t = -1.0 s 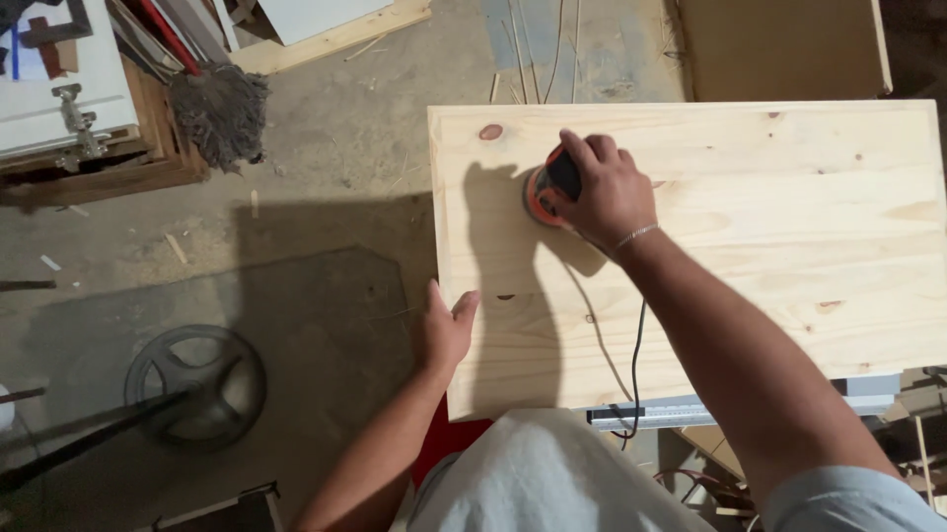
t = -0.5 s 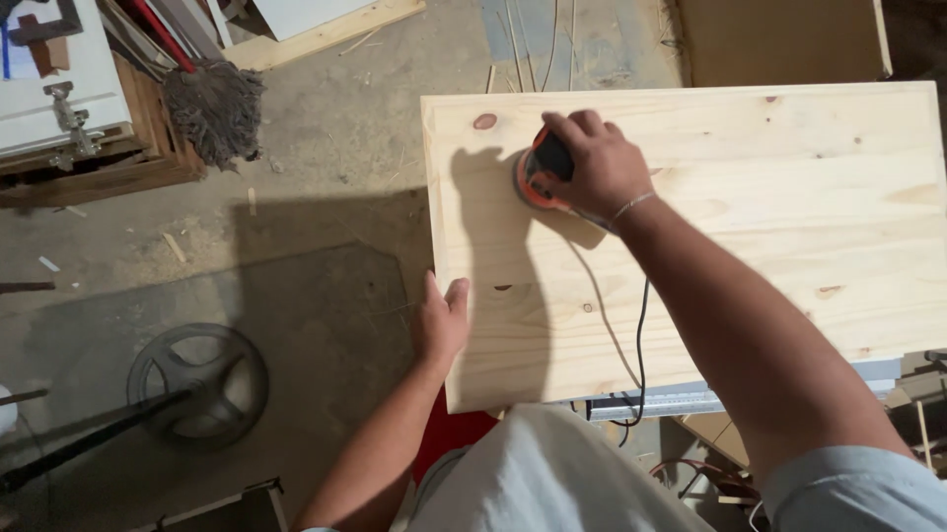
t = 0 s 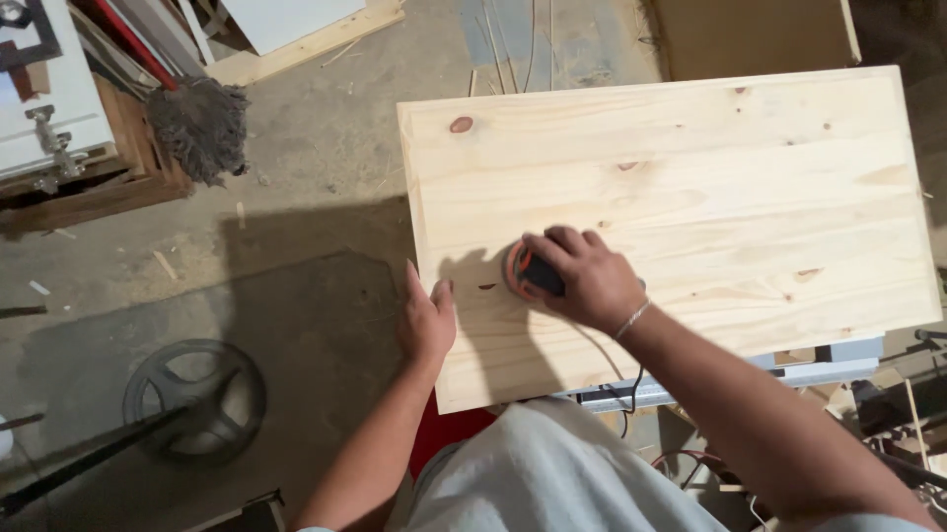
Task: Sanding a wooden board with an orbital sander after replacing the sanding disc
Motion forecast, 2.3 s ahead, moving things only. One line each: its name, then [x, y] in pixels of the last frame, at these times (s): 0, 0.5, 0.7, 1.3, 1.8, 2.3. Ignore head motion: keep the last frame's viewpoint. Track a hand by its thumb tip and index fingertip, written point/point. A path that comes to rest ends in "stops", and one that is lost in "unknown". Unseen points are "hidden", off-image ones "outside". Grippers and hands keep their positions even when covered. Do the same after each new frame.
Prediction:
orange and black orbital sander: [536, 269] [608, 328] [637, 323] [589, 323] [503, 285] [472, 186]
left hand: [447, 282]/[411, 266] [548, 239]/[518, 185] [577, 265]/[557, 208] [506, 365]/[486, 309] [451, 323]/[425, 306] [451, 324]/[420, 310]
right hand: [537, 291]/[528, 237] [612, 358]/[615, 301] [638, 350]/[652, 291] [602, 357]/[588, 304] [511, 314]/[490, 263] [469, 202]/[465, 140]

